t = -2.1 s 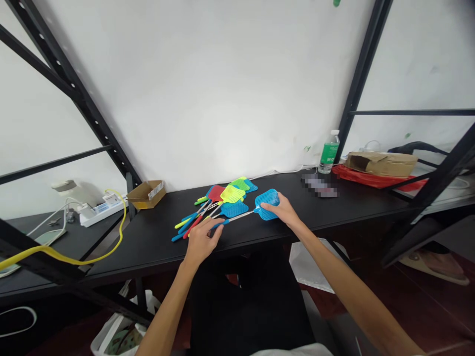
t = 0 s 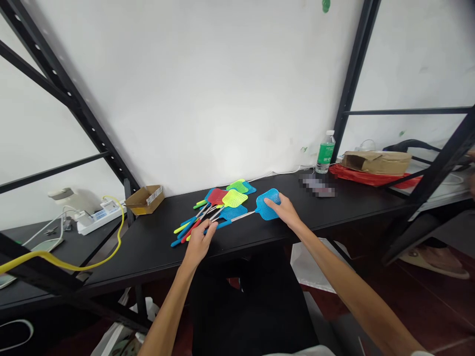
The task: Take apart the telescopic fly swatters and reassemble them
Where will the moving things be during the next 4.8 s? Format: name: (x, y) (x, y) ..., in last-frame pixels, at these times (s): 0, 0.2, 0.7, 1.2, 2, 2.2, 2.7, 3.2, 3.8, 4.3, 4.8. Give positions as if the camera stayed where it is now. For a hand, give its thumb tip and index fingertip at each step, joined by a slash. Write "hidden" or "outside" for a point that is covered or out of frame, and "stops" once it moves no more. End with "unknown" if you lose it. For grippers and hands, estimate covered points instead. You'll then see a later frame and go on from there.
blue telescopic fly swatter: (249, 214) (247, 215) (228, 211) (237, 216) (246, 215) (248, 216) (258, 212) (260, 216) (259, 220) stops
neon yellow telescopic fly swatter: (218, 212) (218, 212) (218, 212) (228, 213) (246, 211) (248, 211) (258, 209) (259, 213) stops
bunch of multicolored fly swatters: (212, 210) (212, 210) (212, 210) (218, 210) (228, 207) (231, 206) (238, 204) (240, 206) (239, 206) (242, 206) (247, 202)
left hand: (216, 223)/(213, 235) (223, 228)/(223, 230) (213, 224)/(212, 220) (218, 227)/(215, 219) (239, 231)/(241, 219) (234, 230)/(235, 218) (243, 227)/(241, 214) (249, 235)/(246, 218) (220, 204)/(214, 197) (227, 207)/(223, 199) unknown

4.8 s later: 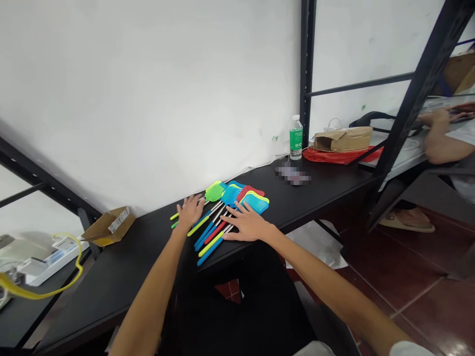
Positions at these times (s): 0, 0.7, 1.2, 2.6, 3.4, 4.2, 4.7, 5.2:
blue telescopic fly swatter: (233, 226) (237, 227) (242, 220) (220, 213) (233, 214) (228, 216) (225, 211) (221, 217)
neon yellow telescopic fly swatter: (231, 223) (233, 225) (233, 223) (186, 230) (179, 234) stops
bunch of multicolored fly swatters: (216, 212) (216, 217) (214, 222) (165, 236) (158, 241) stops
right hand: (225, 239)/(221, 217) (234, 221)/(243, 216) (229, 221)/(233, 206) (217, 209)/(219, 213) (227, 205)/(227, 213) (228, 207)/(234, 215) (247, 190)/(252, 197) (231, 202)/(226, 209)

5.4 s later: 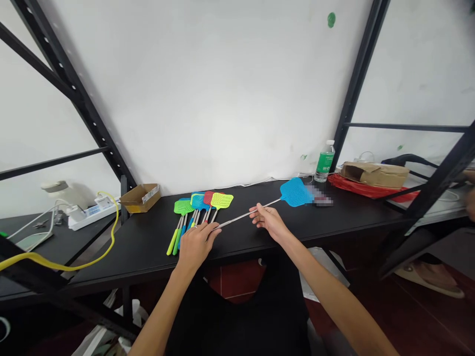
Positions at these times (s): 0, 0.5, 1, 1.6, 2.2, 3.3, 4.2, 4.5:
blue telescopic fly swatter: (249, 214) (252, 211) (250, 211) (238, 210) (236, 210) (210, 213) (201, 217) (202, 218)
left hand: (219, 230)/(218, 225) (211, 227)/(209, 225) (206, 227)/(206, 224) (175, 229)/(174, 227) (162, 227)/(162, 225) (186, 215)/(189, 223) (180, 218)/(183, 221) (181, 218)/(185, 224)
right hand: (256, 204)/(250, 211) (266, 199)/(261, 206) (266, 199)/(262, 206) (289, 190)/(286, 196) (298, 189)/(295, 195) (278, 195)/(274, 200) (266, 205)/(261, 213) (268, 205)/(262, 211)

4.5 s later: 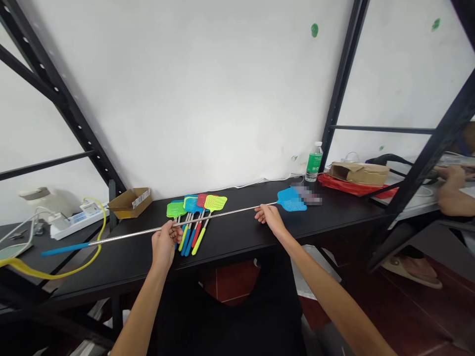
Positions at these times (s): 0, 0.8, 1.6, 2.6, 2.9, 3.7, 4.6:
left hand: (173, 221)/(177, 227) (179, 222)/(179, 237) stops

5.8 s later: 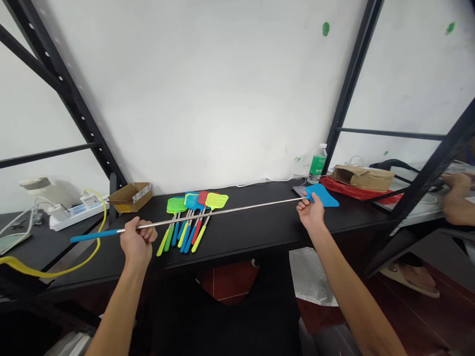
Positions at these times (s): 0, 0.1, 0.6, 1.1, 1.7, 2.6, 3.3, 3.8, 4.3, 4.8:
blue telescopic fly swatter: (213, 214) (212, 213) (203, 214) (212, 211) (217, 207) (225, 218) (220, 218) (221, 219) (220, 219) (219, 223)
left hand: (142, 218)/(138, 235) (144, 220)/(140, 235) (132, 223)/(130, 238) (167, 215)/(164, 233) (156, 215)/(154, 232) (128, 221)/(125, 238) (145, 218)/(141, 235) (169, 218)/(166, 233) (174, 218)/(170, 235) (193, 218)/(189, 237)
right hand: (312, 190)/(305, 193) (311, 188)/(304, 193) (302, 189)/(296, 194) (289, 187)/(283, 194) (312, 186)/(311, 185) (321, 195)/(317, 195) (295, 195)/(296, 195) (275, 198)/(275, 200) (267, 199)/(268, 201) (250, 205)/(249, 207)

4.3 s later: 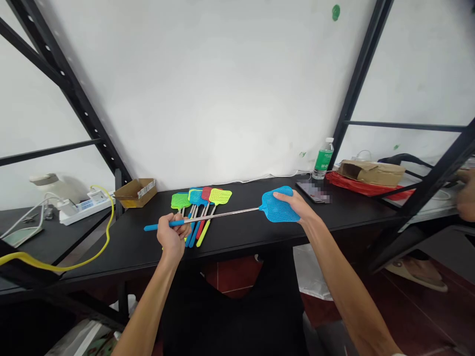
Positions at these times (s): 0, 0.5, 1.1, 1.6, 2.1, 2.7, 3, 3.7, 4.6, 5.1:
blue telescopic fly swatter: (223, 215) (223, 218) (240, 207) (242, 191) (255, 194) (285, 199) (286, 200) stops
neon yellow telescopic fly swatter: (212, 213) (212, 213) (212, 213) (212, 213) (212, 213) (213, 213) (215, 214) (231, 199) (244, 212) (246, 211)
left hand: (178, 213)/(174, 230) (196, 213)/(193, 232) (194, 210)/(193, 225) (224, 217)/(228, 224) (232, 229)/(231, 228) (209, 230)/(206, 227) (208, 230)/(203, 232) (217, 221)/(215, 221) (235, 231)/(233, 230) (237, 228)/(237, 241)
right hand: (271, 194)/(272, 197) (254, 200)/(253, 203) (277, 185)/(270, 184) (252, 197)/(242, 199) (250, 208)/(248, 203) (284, 207)/(284, 206) (288, 207)/(288, 204) (273, 195)/(269, 199) (246, 204)/(238, 212) (249, 201)/(243, 211)

